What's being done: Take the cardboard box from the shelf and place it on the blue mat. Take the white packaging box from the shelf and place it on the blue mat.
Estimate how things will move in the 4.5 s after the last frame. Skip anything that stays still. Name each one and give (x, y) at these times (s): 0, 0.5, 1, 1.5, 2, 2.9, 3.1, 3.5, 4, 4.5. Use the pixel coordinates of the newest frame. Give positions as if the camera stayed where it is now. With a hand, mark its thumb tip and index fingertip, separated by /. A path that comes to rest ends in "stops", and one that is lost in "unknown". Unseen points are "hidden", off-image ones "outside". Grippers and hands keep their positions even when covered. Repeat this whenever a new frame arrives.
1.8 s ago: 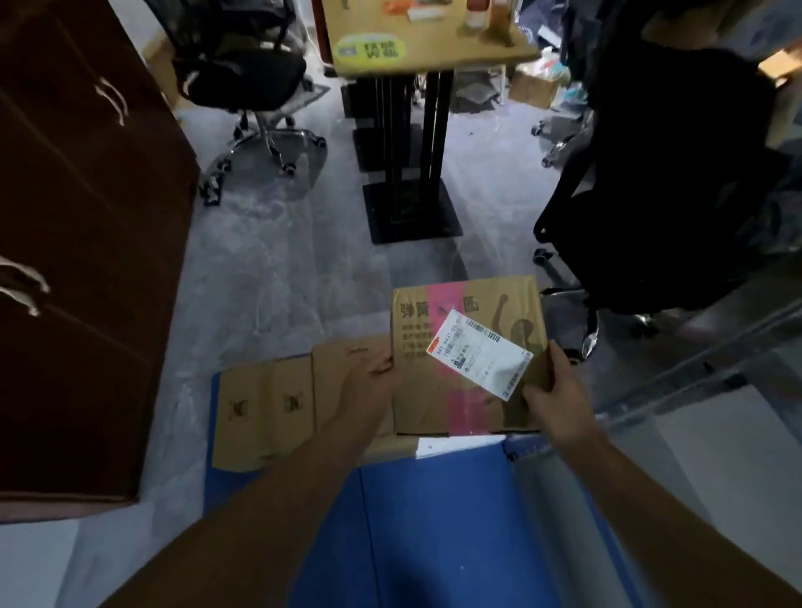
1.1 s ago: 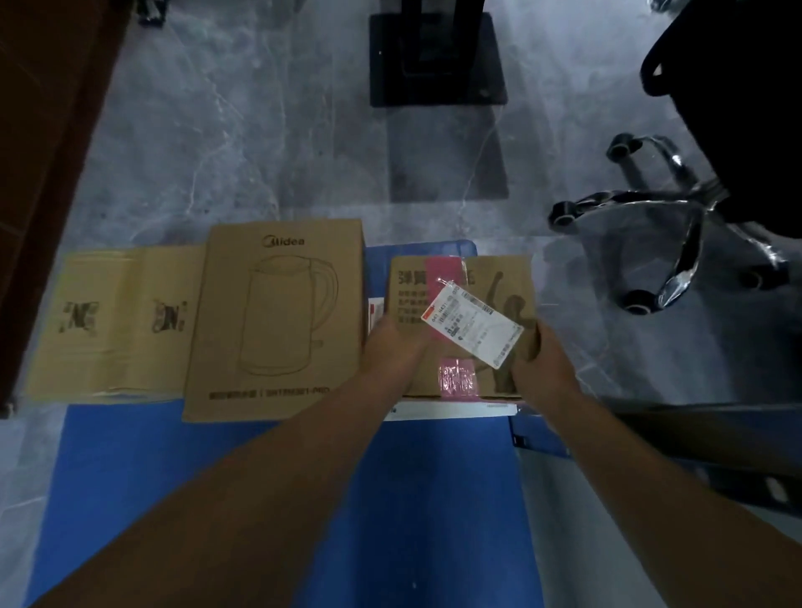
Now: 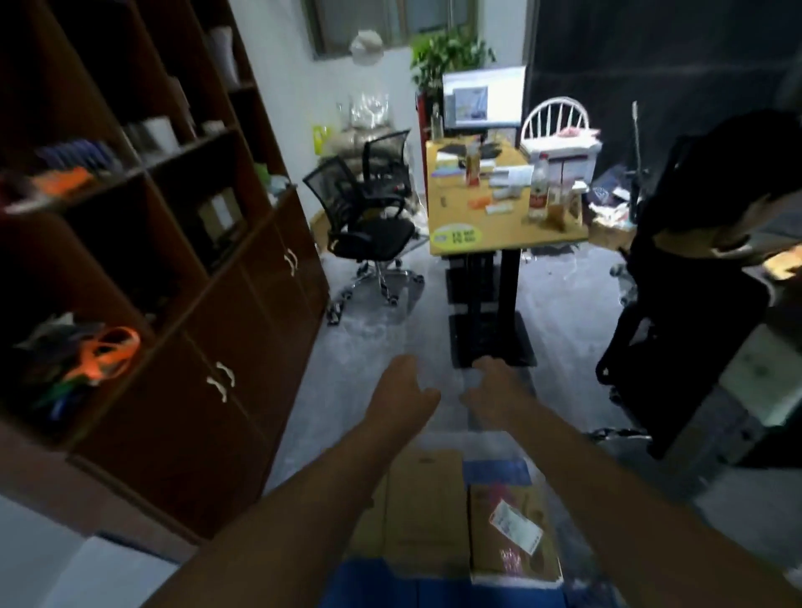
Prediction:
left hand: (437, 392)/(429, 371) (504, 528)/(512, 422) unknown
right hand: (458, 391)/(474, 361) (567, 574)/(608, 541) unknown

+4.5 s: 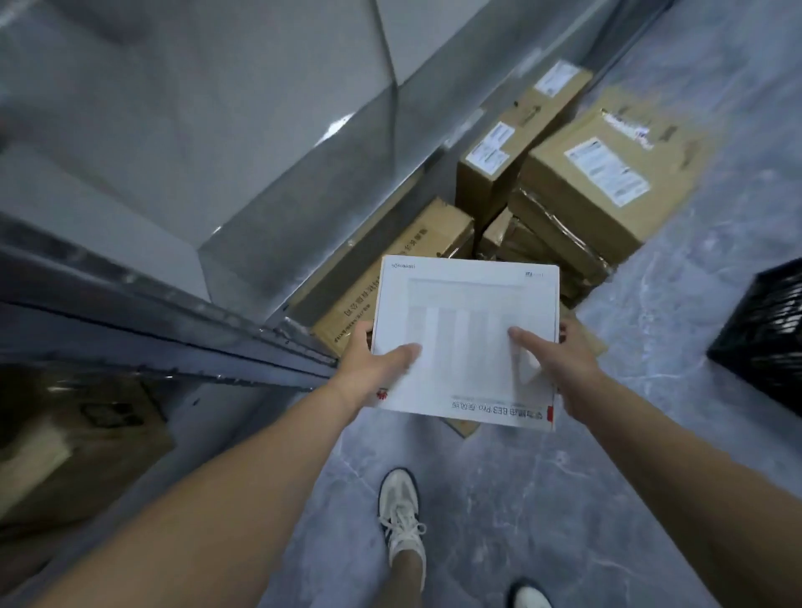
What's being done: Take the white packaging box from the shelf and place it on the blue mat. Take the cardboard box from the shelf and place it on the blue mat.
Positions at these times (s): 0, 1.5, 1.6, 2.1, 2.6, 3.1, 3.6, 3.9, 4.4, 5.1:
white packaging box: (466, 341) hidden hidden hidden hidden hidden outside outside outside outside

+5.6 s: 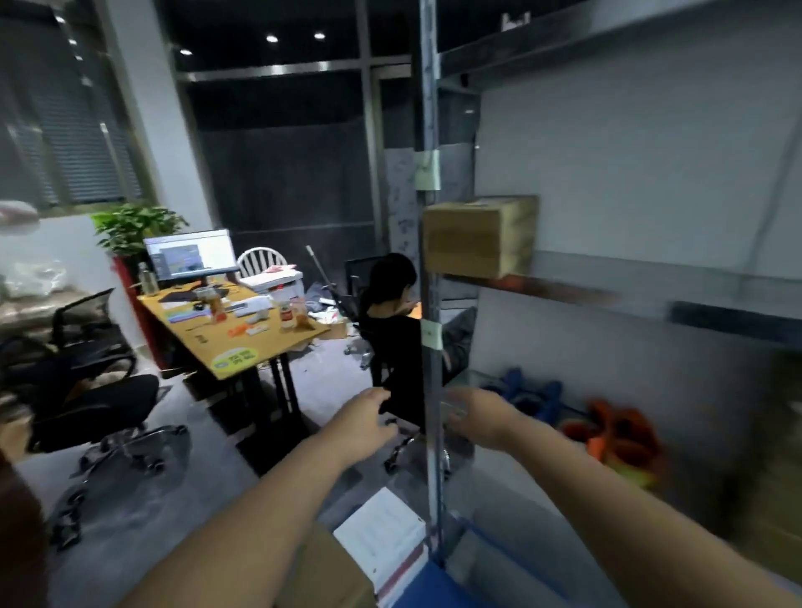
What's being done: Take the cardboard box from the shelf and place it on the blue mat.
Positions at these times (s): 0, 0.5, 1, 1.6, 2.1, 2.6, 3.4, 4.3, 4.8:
left hand: (397, 424)/(389, 389) outside unknown
right hand: (442, 416)/(447, 390) outside unknown

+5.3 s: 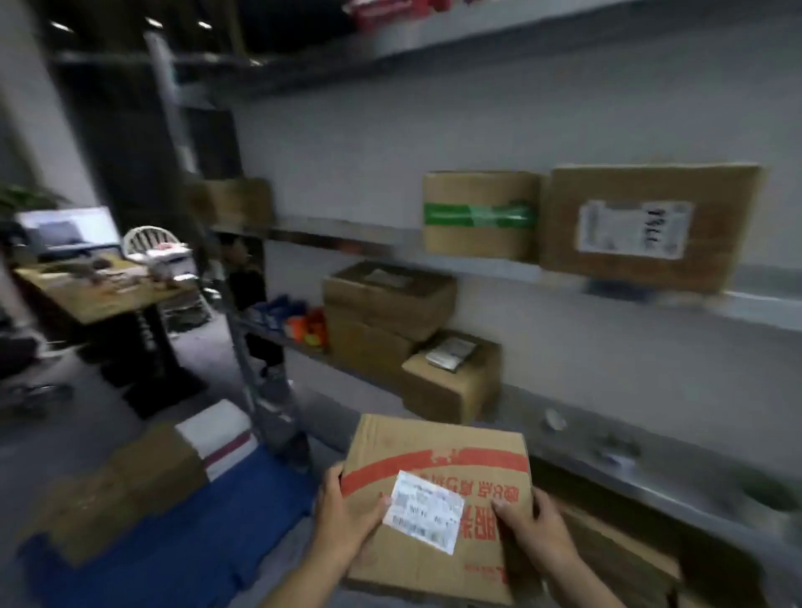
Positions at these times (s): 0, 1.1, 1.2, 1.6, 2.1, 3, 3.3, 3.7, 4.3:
cardboard box with red stripe and print: (435, 508) (63, 411) (53, 413) (54, 455) (110, 539) (92, 519) (92, 519) hidden hidden
left hand: (394, 504)/(352, 467) (15, 443)/outside (7, 444)/outside (18, 481)/outside (78, 569)/(59, 574) (85, 526)/(75, 516) (62, 422)/(54, 412) (72, 276)/(58, 258) (109, 225)/(110, 199)
right hand: (488, 506)/(510, 499) (113, 391)/(124, 388) (102, 394)/(112, 391) (102, 442)/(112, 437) (146, 521)/(152, 519) (116, 502)/(121, 490) (80, 410)/(87, 400) (88, 281)/(102, 269) (124, 225)/(150, 209)

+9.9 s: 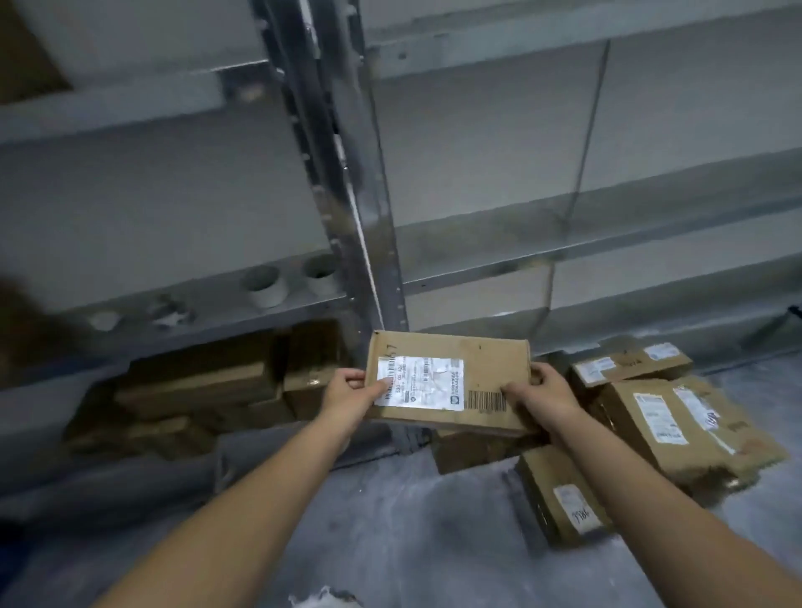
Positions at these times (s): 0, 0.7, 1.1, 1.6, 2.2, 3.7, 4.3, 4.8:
small cardboard box with label and barcode: (447, 382) outside outside outside outside outside outside hidden
left hand: (389, 379)/(368, 373) outside outside outside outside outside outside outside
right hand: (503, 387)/(520, 366) outside outside outside outside outside outside outside

